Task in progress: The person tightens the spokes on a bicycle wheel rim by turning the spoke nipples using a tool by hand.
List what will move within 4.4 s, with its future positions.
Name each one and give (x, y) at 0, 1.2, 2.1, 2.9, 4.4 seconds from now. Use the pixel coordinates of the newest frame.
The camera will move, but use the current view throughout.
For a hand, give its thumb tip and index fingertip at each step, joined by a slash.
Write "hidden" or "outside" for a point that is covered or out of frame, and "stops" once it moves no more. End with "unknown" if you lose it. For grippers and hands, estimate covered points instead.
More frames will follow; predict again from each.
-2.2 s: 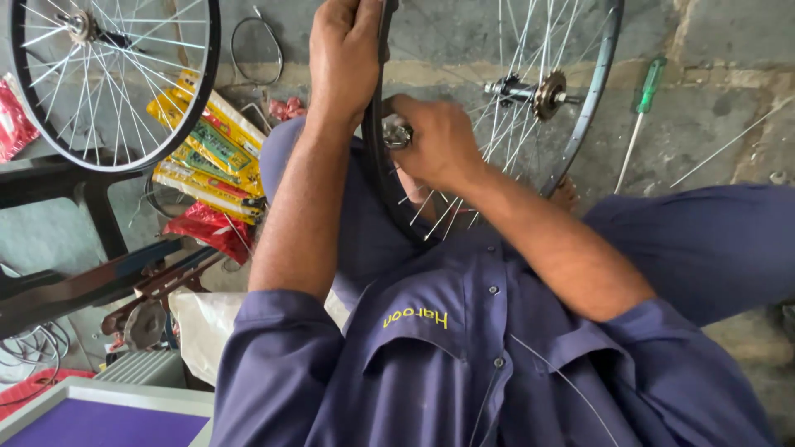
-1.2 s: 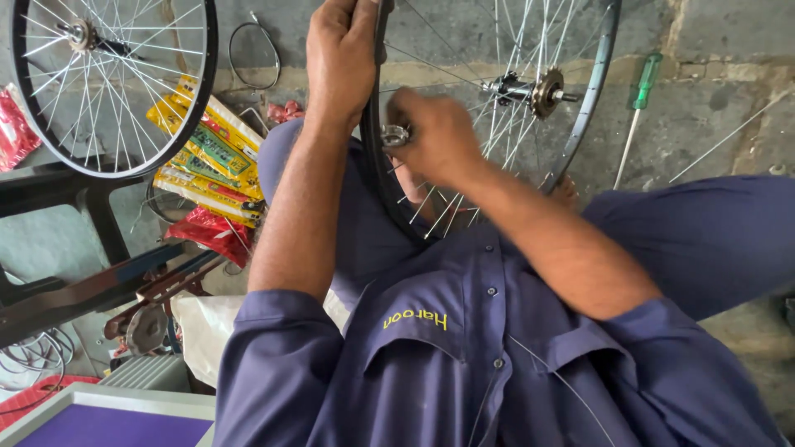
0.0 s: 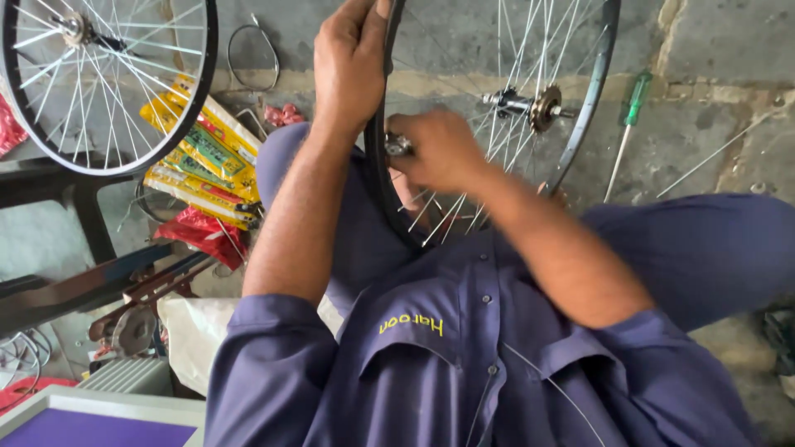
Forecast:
round metal spoke wrench: (397, 144) (404, 181) (402, 173) stops
left hand: (382, 1)/(384, 20) (387, 1)/(385, 29) (382, 16)/(385, 27) (383, 7)/(378, 35) (379, 14)/(376, 43)
right hand: (390, 158)/(388, 130) (402, 194)/(402, 172) (416, 181)/(408, 172) (400, 181)/(400, 156) (412, 199)/(415, 168)

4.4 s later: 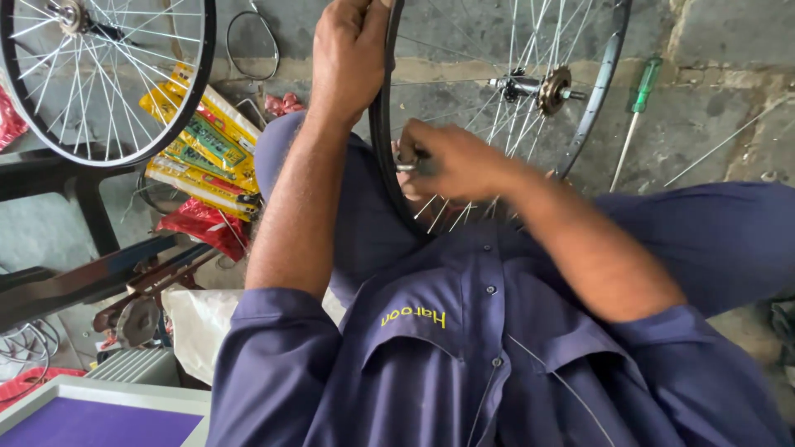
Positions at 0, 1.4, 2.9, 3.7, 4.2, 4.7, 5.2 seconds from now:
round metal spoke wrench: (409, 165) (402, 164) hidden (398, 164) (400, 157) (407, 179) (391, 112)
left hand: outside/(378, 29) outside/(388, 3) outside/(379, 9) outside outside/(379, 4) outside outside/(368, 13)
right hand: (414, 190)/(417, 158) (409, 181)/(407, 175) (391, 166)/(395, 158) (404, 182)/(404, 157) (401, 159)/(399, 145) (413, 185)/(403, 167) (397, 118)/(392, 102)

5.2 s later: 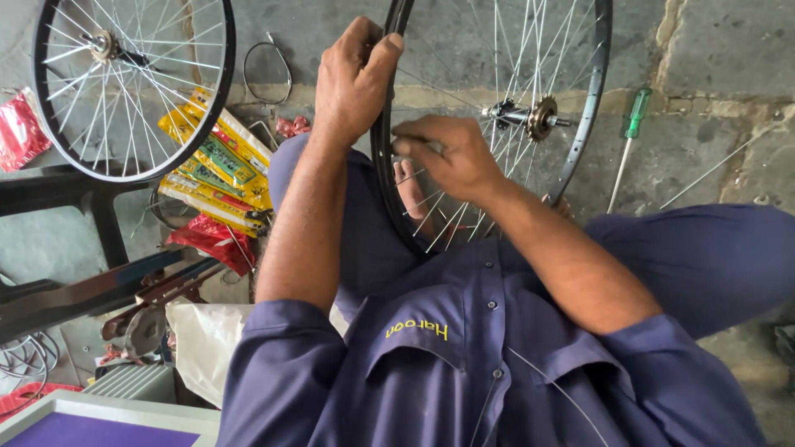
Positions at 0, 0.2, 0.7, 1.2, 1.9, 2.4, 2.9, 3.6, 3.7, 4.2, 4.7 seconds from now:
black-rimmed bicycle wheel with sprocket: (501, 113) (500, 114) (502, 117) (498, 118) (500, 118) (498, 122) (499, 121) (500, 122) (493, 132) (493, 116) (491, 126)
round metal spoke wrench: (397, 140) (403, 152) (403, 154) (400, 157) (410, 158) (403, 160) (402, 158) (401, 160) (399, 180) (400, 186) (404, 198)
left hand: (395, 37)/(379, 52) (397, 29)/(380, 59) (386, 18)/(384, 58) (381, 18)/(379, 58) (387, 17)/(379, 59) (383, 33)/(380, 61) (385, 27)/(373, 63) (385, 13)/(377, 54) (383, 10)/(376, 44) (377, 28)/(370, 54) (380, 42)/(388, 43)
right hand: (404, 145)/(399, 131) (407, 164)/(409, 143) (395, 172)/(396, 136) (401, 167)/(413, 150) (400, 170)/(414, 143) (394, 166)/(400, 139) (400, 169)/(399, 145) (400, 182)/(408, 163) (399, 200)/(405, 181) (410, 206)/(393, 182) (411, 205)/(403, 193)

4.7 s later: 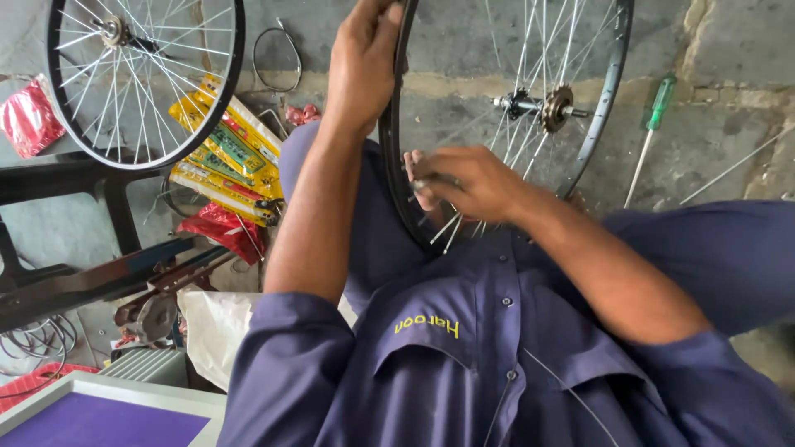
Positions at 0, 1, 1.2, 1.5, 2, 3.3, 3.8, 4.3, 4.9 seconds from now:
black-rimmed bicycle wheel with sprocket: (514, 104) (527, 86) (526, 85) (522, 89) (511, 89) (523, 102) (526, 101) (522, 108) (520, 95)
round metal spoke wrench: (419, 181) (415, 142) (416, 138) (422, 152) (405, 139) (417, 137) (422, 139) (420, 151) (438, 158)
left hand: (395, 11)/(404, 12) (398, 10)/(398, 22) (396, 9)/(400, 25) (393, 14)/(396, 26) (387, 12)/(387, 32) (402, 11)/(398, 26) (402, 9)/(396, 25) outside/(400, 20) outside/(404, 32)
right hand: (427, 189)/(418, 176) (407, 153)/(410, 126) (421, 150)/(419, 137) (417, 153)/(414, 137) (405, 150)/(403, 126) (421, 152)/(413, 130) (414, 155)/(426, 129) (411, 163)/(414, 142) (442, 183)/(441, 162)

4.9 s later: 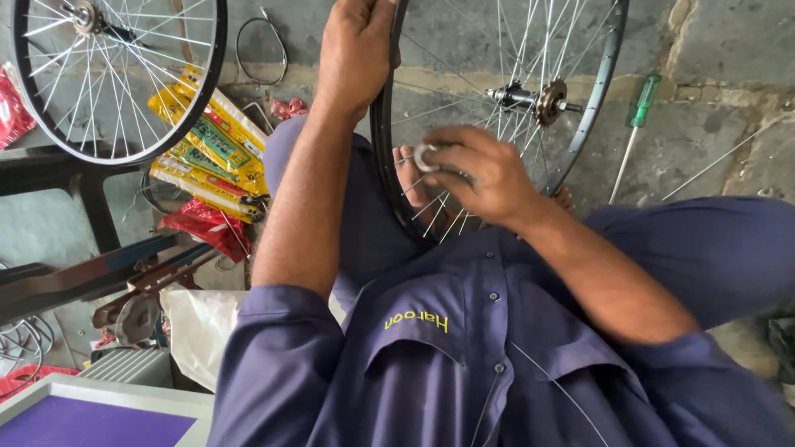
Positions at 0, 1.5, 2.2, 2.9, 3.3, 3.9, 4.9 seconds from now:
round metal spoke wrench: (426, 158) (408, 161) (410, 165) (407, 168) (413, 168) (417, 164) (426, 165)
right hand: (429, 183)/(429, 162) (405, 177)/(403, 152) (410, 187)/(400, 151) (403, 177)/(408, 156) (403, 180)/(402, 149) (408, 179)/(419, 152) (435, 194)/(429, 172)

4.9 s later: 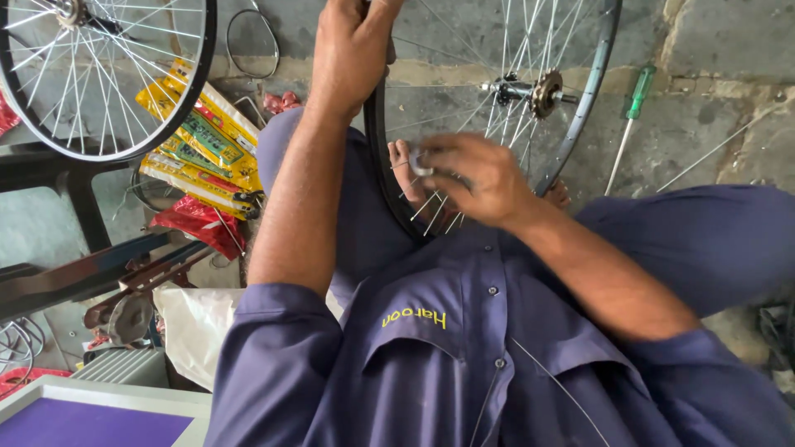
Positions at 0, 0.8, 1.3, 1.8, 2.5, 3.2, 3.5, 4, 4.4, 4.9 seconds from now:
round metal spoke wrench: (421, 163) (403, 169) (408, 167) (404, 168) (406, 167) (402, 177) (406, 167) (406, 171) (403, 168) (406, 164)
left hand: outside/(392, 23) outside/(399, 6) outside/(395, 32) outside/(400, 13) outside/(396, 32) outside/(401, 29) outside/(396, 32) outside/(399, 34) outside/(397, 30) outside/(391, 40)
right hand: (431, 192)/(424, 169) (398, 173)/(399, 145) (410, 181)/(404, 160) (404, 180)/(411, 164) (415, 187)/(412, 161) (400, 185)/(389, 142) (404, 182)/(401, 154) (410, 187)/(395, 167) (411, 184)/(407, 155) (406, 183)/(398, 155)

